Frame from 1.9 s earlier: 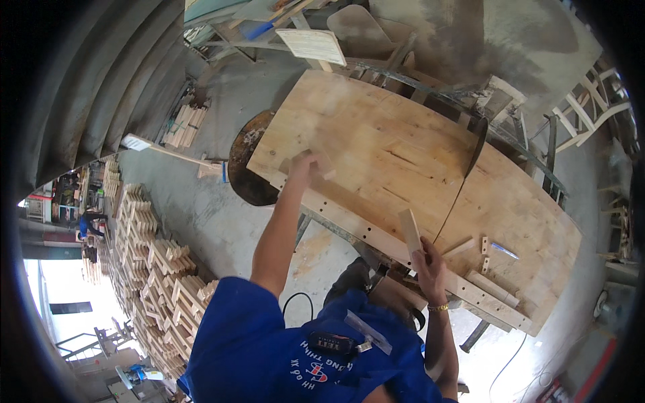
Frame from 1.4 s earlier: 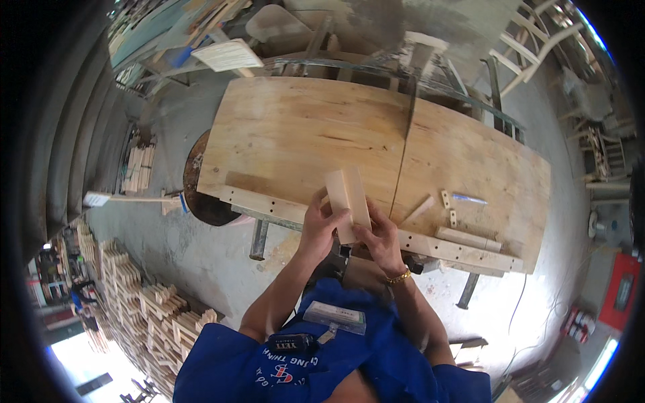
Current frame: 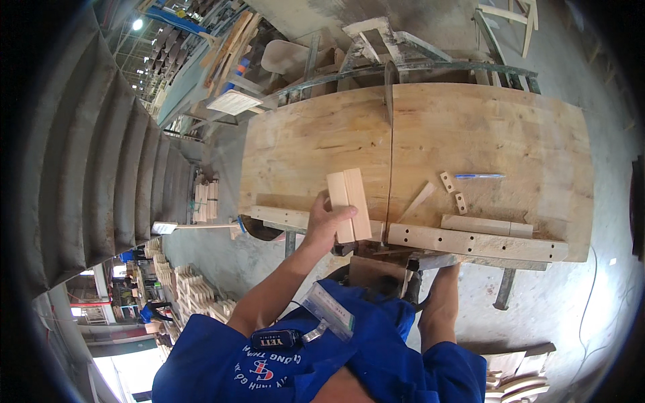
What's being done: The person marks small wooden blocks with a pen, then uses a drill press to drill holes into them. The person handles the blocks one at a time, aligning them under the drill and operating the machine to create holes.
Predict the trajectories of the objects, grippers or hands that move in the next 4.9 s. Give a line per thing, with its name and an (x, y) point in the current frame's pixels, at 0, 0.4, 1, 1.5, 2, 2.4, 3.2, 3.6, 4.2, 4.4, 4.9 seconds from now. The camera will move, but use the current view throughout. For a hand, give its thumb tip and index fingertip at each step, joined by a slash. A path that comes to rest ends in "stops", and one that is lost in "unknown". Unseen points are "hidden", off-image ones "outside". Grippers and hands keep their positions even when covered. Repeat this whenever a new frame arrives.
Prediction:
wooden block with four holes: (358, 204) (353, 208) (317, 225) (285, 252) (290, 260) (260, 283) (210, 312) (175, 296) (154, 264) (151, 260) (144, 243)
wooden block with three holes: (341, 208) (337, 210) (294, 235) (265, 259) (269, 264) (241, 296) (200, 320) (168, 302) (149, 268) (147, 266) (139, 255)
blue ballpoint pen: (479, 176) (479, 176) (477, 159) (472, 163) (440, 184) (270, 185) (158, 306) (152, 303) hidden hidden hidden
left hand: (355, 209)/(342, 189) (351, 210)/(341, 191) (311, 232)/(304, 218) (279, 257)/(276, 246) (284, 264)/(282, 260) (257, 286)/(257, 284) (208, 313)/(213, 318) (174, 297)/(177, 300) (154, 269)/(157, 267) (152, 266)/(154, 265) (143, 254)/(145, 253)
right hand: (464, 220)/(459, 218) (491, 269)/(489, 264) (476, 163)/(477, 153) (463, 174)/(473, 176) (446, 195)/(440, 178) (273, 195)/(278, 190) (161, 302)/(162, 305) (154, 295)/(153, 301) (154, 263)/(154, 261) (151, 259)/(150, 257) (143, 244)/(145, 243)

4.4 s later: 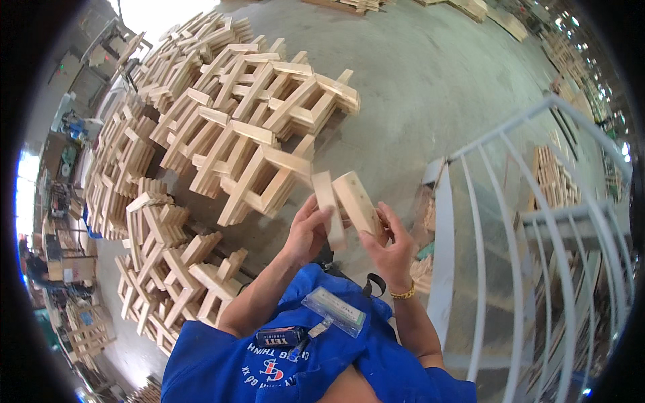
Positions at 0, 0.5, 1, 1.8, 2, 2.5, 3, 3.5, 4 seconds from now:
wooden block with four holes: (360, 210) (448, 90) (417, 14) outside outside outside outside outside hidden
wooden block with three holes: (329, 210) (409, 45) (387, 3) outside outside outside outside outside (144, 28)
left hand: (328, 205)/(335, 189) (410, 44)/(409, 46) outside/(386, 3) outside outside outside outside outside (145, 27)/(144, 31)
right hand: (366, 230)/(381, 204) (452, 73)/(448, 73) (414, 1)/(407, 1) outside outside outside outside outside (150, 9)/(149, 13)

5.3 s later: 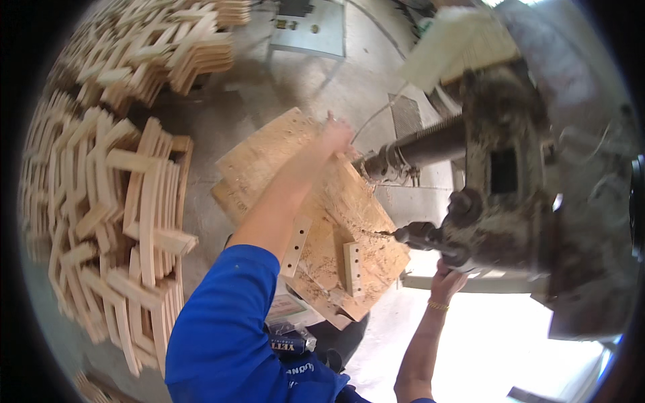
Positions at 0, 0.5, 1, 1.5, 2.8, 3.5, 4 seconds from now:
wooden block with four holes: (353, 268) (353, 268) (353, 269) (358, 227) (372, 223) (375, 227) (378, 230)
drill press feed handle: (446, 266) (474, 250) (475, 240) (474, 243) (461, 227) (458, 229) (461, 224)
left hand: (353, 150)/(345, 130) (346, 137)/(347, 122) (340, 254)/(356, 254) (338, 230)/(349, 211) (356, 224)/(368, 206) (356, 223)/(366, 204) (361, 226)/(370, 206)
right hand: (443, 255)/(457, 249) (481, 254)/(467, 235) (478, 250)/(467, 228) (479, 250)/(469, 229) (481, 229)/(461, 220) (479, 231)/(460, 223) (483, 225)/(462, 214)

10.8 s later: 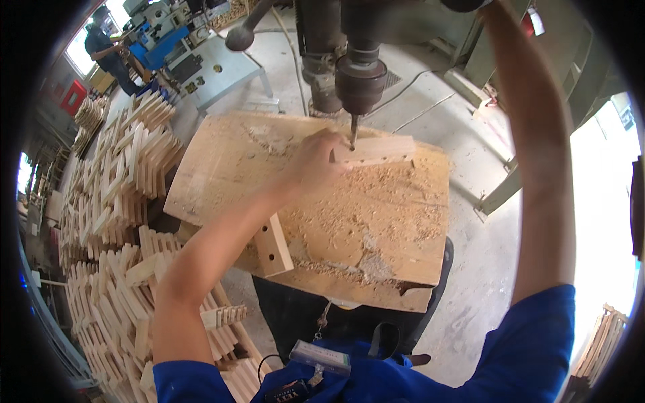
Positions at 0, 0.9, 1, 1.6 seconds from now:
wooden block with four holes: (373, 152) (330, 144) (329, 144) (342, 149)
drill press feed handle: hidden (454, 37) (452, 36) (444, 27)
left hand: (351, 165)/(345, 143) (321, 158)/(319, 125) (325, 158)/(324, 124) (340, 156)/(338, 135)
right hand: outside (439, 45)/(424, 41) (439, 45)/(423, 41) (429, 33)/(414, 30)

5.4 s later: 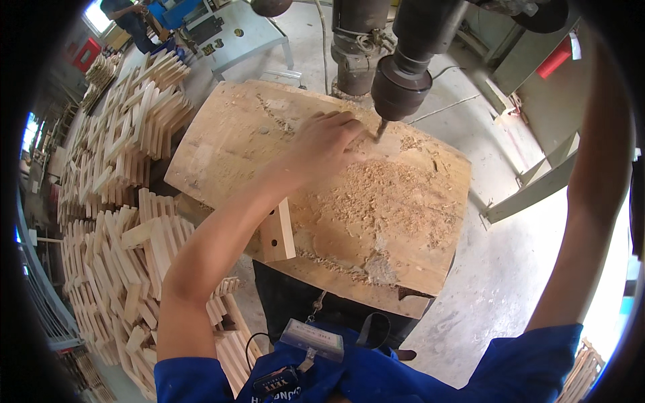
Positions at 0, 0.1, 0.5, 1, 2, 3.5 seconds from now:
wooden block with four holes: (361, 147) (361, 145) (361, 142) (267, 119) (204, 146) (204, 146)
wooden block with three holes: (276, 224) (276, 224) (276, 224) (276, 224) (315, 191) (393, 148)
drill press feed handle: hidden hidden (506, 52) (524, 63) (516, 62) (494, 41)
left hand: (362, 157)/(361, 131) (360, 157)/(357, 131) (355, 151)/(353, 124) (249, 141)/(249, 112) (313, 171)/(304, 149) (375, 154)/(368, 123)

